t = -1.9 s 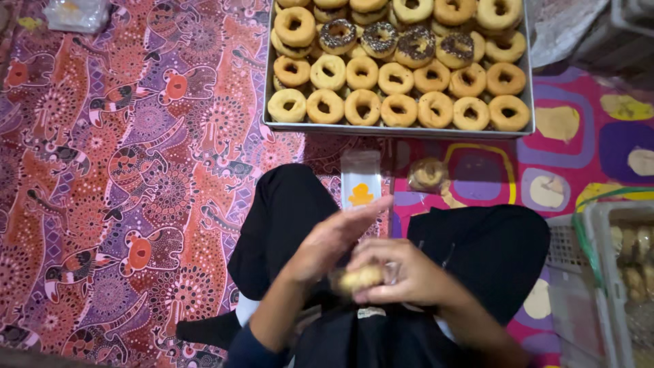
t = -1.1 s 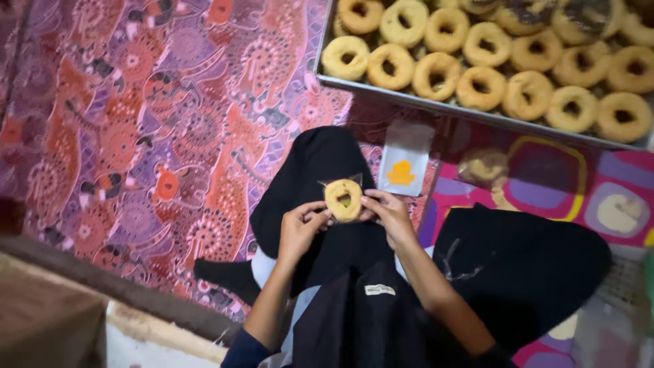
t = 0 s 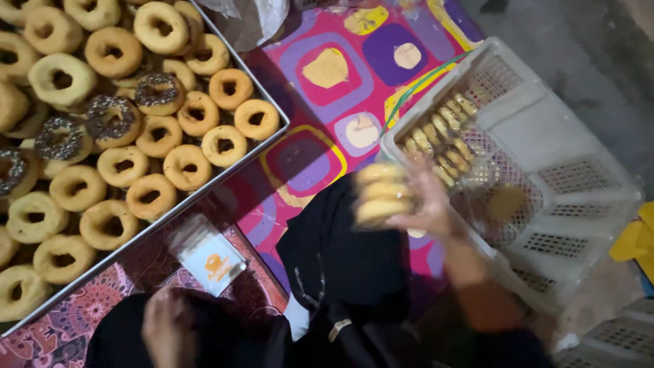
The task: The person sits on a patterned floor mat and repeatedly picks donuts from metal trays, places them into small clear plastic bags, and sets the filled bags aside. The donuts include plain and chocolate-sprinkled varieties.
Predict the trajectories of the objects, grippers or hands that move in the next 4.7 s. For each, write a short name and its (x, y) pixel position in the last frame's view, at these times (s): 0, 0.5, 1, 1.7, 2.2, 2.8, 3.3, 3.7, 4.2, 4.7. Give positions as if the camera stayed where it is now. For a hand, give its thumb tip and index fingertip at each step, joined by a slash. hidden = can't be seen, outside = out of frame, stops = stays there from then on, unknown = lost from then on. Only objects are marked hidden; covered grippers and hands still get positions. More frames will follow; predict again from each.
bagged donut: (382, 211) (497, 128) hidden hidden hidden hidden hidden hidden hidden hidden
stack of bagged donuts: (381, 183) (492, 118) hidden hidden hidden hidden hidden hidden hidden hidden
chocolate sprinkle donut: (158, 93) (158, 93) (158, 93) (158, 93) (158, 93) (190, 176) (233, 281) (231, 291) (243, 334) outside
clear plastic bag with yellow logo: hidden hidden hidden (208, 295) (130, 331) (79, 351) outside outside outside outside
right hand: (397, 226)/(401, 160) (485, 128)/(510, 96) (415, 109)/(420, 85) (183, 287)/(181, 271) (153, 323)/(148, 314) (154, 238)/(129, 164) (222, 350)/(213, 297) outside/(194, 340) (207, 352)/(199, 349) (262, 354)/(257, 347)

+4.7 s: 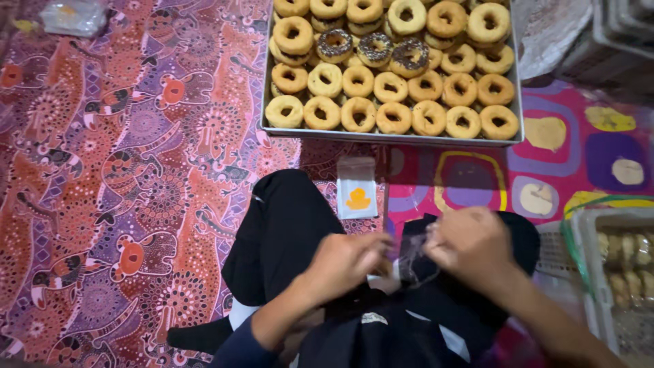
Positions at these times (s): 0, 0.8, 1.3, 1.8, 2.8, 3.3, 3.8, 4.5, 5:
chocolate sprinkle donut: (380, 266) (317, 231) (300, 227) (412, 194) (413, 180) stops
chocolate sprinkle donut: (410, 56) (410, 56) (410, 56) (410, 56) (410, 56) (400, 61) (398, 202) (392, 198) (393, 189)
clear plastic bag with yellow logo: (386, 264) (313, 228) (299, 225) (412, 193) (413, 180) stops
clear plastic bag with yellow logo: hidden hidden hidden (355, 194) (307, 179) (296, 174) (343, 170) (375, 180) (397, 183)
left hand: (375, 249)/(387, 239) (282, 215)/(288, 219) (284, 237)/(282, 232) (345, 205)/(336, 172) (294, 172)/(311, 164) (271, 165)/(287, 157) (324, 163)/(344, 157) (378, 181)/(375, 165) (391, 201)/(362, 168)
right hand: (434, 237)/(439, 228) (336, 207)/(329, 208) (316, 224)/(319, 222) (400, 181)/(412, 180) (345, 213)/(338, 187) (368, 77)/(432, 23) (389, 222)/(450, 169) (407, 230)/(469, 197) (408, 209)/(415, 191)

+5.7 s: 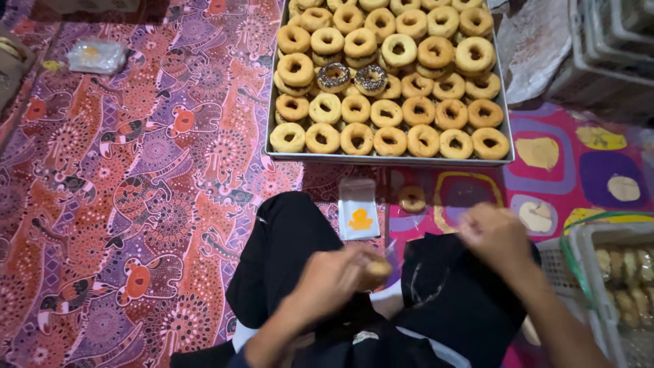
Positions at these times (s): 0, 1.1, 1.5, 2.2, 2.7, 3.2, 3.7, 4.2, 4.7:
chocolate sprinkle donut: (372, 271) (302, 248) (319, 267) (410, 201) stops
chocolate sprinkle donut: (371, 79) (371, 79) (371, 79) (371, 79) (371, 79) (371, 79) (357, 80) (351, 208) (361, 200)
clear plastic bag with yellow logo: (374, 268) (302, 248) (319, 267) (410, 201) stops
clear plastic bag with yellow logo: hidden hidden hidden (352, 216) (351, 216) (341, 211) (252, 221) (307, 194) (353, 195)
left hand: (358, 260)/(373, 256) (277, 253)/(276, 251) (295, 269)/(297, 264) (340, 224)/(338, 186) (336, 226)/(336, 194) (328, 207)/(294, 183) (235, 208)/(246, 199) (285, 181)/(304, 169) (353, 203)/(363, 192)
right hand: (458, 227)/(465, 221) (311, 238)/(310, 240) (328, 263)/(331, 254) (338, 194)/(338, 185) (341, 207)/(349, 198) (346, 218)/(345, 200) (334, 91)/(371, 48) (343, 222)/(382, 165) (372, 229)/(391, 187)

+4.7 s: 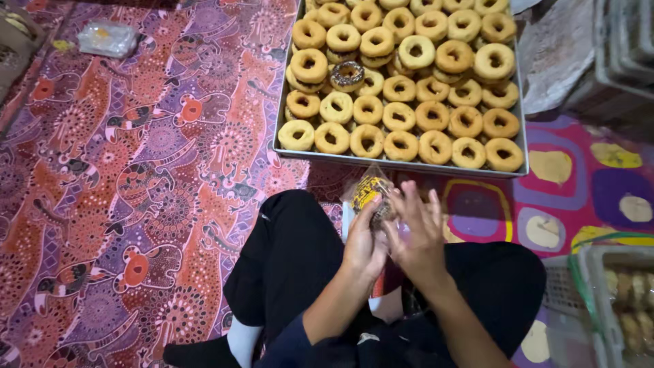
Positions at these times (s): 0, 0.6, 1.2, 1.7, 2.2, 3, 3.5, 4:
chocolate sprinkle donut: (422, 204) (422, 204) (422, 204) (422, 204) (422, 204) (413, 217) outside hidden
chocolate sprinkle donut: (376, 200) (388, 267) (358, 304) (375, 300) (308, 257) (413, 211) (651, 321) outside
clear plastic bag with yellow logo: (371, 194) (390, 258) (362, 303) (373, 293) (306, 253) (418, 207) outside hidden
left hand: (370, 203)/(380, 192) (379, 237)/(391, 234) (368, 292)/(374, 296) (363, 272)/(364, 268) (293, 269)/(291, 275) (281, 276)/(282, 278) unknown
right hand: (389, 230)/(413, 189) (420, 246)/(415, 227) (463, 295)/(461, 245) (385, 291)/(375, 276) (326, 253)/(324, 257) (414, 201)/(420, 209) (645, 306)/outside outside

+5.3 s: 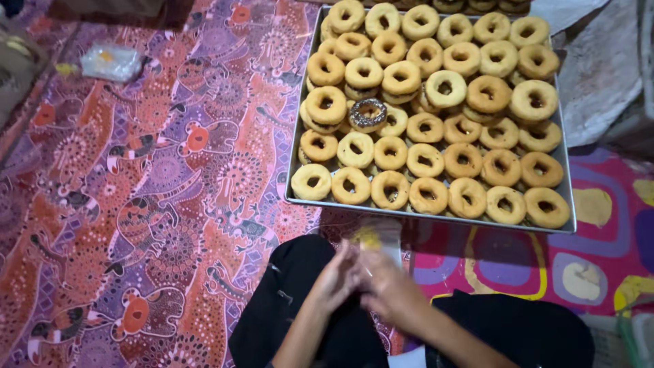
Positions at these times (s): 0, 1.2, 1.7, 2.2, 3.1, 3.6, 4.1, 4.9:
chocolate sprinkle donut: (368, 114) (439, 288) (404, 269) (424, 365) outside (314, 307) (434, 259) (436, 255)
clear plastic bag with yellow logo: (364, 247) (414, 275) (408, 276) (428, 363) outside (314, 306) (434, 259) (436, 255)
clear plastic bag with yellow logo: hidden hidden hidden hidden hidden hidden (377, 262) (338, 266)
left hand: (342, 246)/(355, 241) (407, 282)/(413, 259) (417, 289)/(421, 280) (427, 343)/(434, 334) (358, 363)/(372, 352) (297, 333)/(296, 333) (370, 281)/(364, 261) (319, 268)/(330, 255)
right hand: (371, 302)/(362, 275) (438, 318)/(510, 294) (454, 332)/(513, 307) (472, 367)/(468, 345) outside/(377, 366) (334, 311)/(335, 315) (432, 252)/(448, 249) (350, 301)/(344, 275)

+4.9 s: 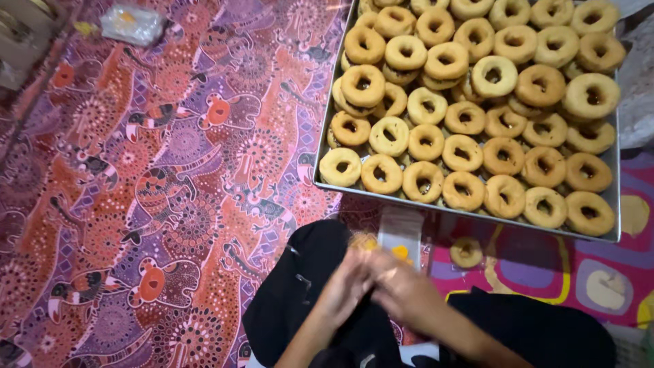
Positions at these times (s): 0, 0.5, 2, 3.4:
chocolate sprinkle donut: (363, 85) (360, 87) (451, 277) outside
clear plastic bag with yellow logo: (368, 254) (289, 257) (453, 291) (393, 363)
left hand: (350, 254)/(360, 241) (268, 239)/(285, 227) (472, 301)/(474, 277) (368, 331)/(381, 327)
right hand: (381, 292)/(376, 264) (371, 103)/(365, 89) (504, 345)/(548, 317) (408, 319)/(397, 316)

